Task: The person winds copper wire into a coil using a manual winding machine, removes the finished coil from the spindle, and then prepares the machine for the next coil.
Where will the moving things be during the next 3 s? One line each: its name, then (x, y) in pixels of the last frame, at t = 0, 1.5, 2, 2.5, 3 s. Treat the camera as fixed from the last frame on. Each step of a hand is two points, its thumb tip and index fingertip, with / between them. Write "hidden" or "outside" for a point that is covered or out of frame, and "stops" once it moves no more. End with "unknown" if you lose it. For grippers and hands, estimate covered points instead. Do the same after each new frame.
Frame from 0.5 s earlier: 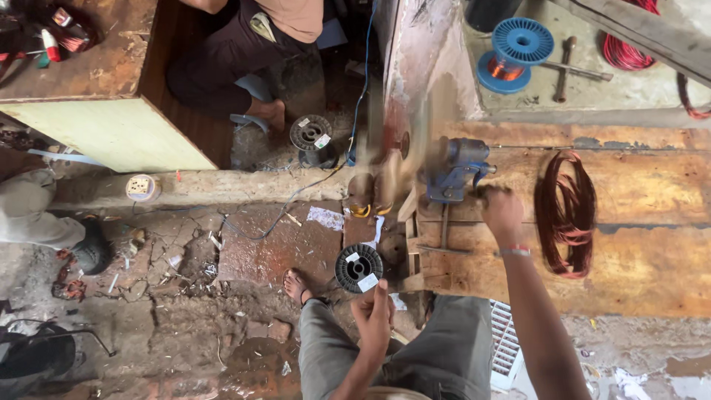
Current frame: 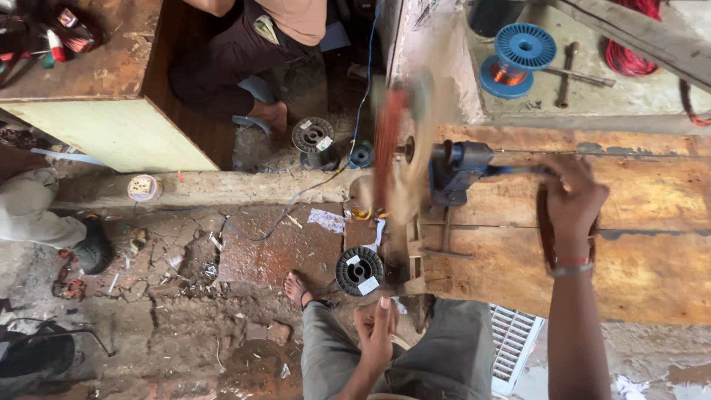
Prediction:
wooden coil former with copper winding: (398, 150) (389, 176) (398, 171) (411, 168) hidden
winding machine crank handle: (552, 171) (503, 232) (503, 232) (503, 232) hidden
left hand: (381, 299)/(384, 328) (379, 198)/(359, 177) (362, 220)/(380, 226) (401, 170)/(400, 155) (380, 132)/(383, 108)
right hand: (550, 170)/(543, 156) (421, 216)/(460, 185) (437, 185)/(435, 170) (432, 129)/(421, 130) (402, 133)/(400, 124)

